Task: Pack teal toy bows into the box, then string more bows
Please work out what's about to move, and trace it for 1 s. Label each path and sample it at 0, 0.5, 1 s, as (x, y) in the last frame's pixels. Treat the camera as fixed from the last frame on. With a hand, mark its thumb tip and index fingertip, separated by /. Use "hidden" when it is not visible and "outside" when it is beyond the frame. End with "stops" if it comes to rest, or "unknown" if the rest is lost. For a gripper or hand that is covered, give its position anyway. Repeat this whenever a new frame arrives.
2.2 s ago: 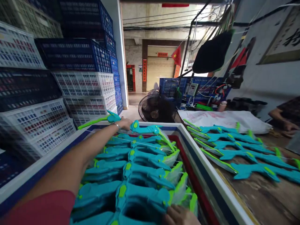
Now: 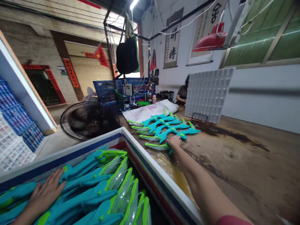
teal and green toy bow: (178, 136) (217, 141) hidden
right hand: (167, 138)/(174, 135) (205, 138)/(206, 142) unknown

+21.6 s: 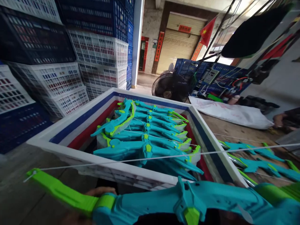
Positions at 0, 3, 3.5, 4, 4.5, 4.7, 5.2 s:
teal and green toy bow: hidden (145, 161) (151, 108) (152, 108) (152, 123) (152, 115) (141, 118)

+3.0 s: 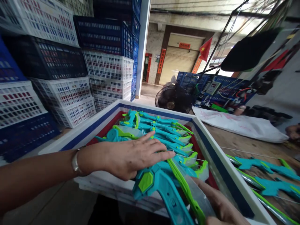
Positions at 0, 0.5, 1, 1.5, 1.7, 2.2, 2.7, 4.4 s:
teal and green toy bow: (150, 178) (154, 121) (156, 121) (156, 137) (156, 128) (145, 130) hidden hidden
left hand: (135, 165)/(176, 156) (151, 132)/(151, 107) (152, 131)/(152, 111) (145, 130)/(171, 121) (147, 119)/(168, 114) unknown
right hand: (208, 204)/(188, 178) (178, 158)/(170, 151) (165, 150)/(162, 145) (174, 138)/(172, 130) (167, 136)/(165, 131) (149, 131)/(150, 131) unknown

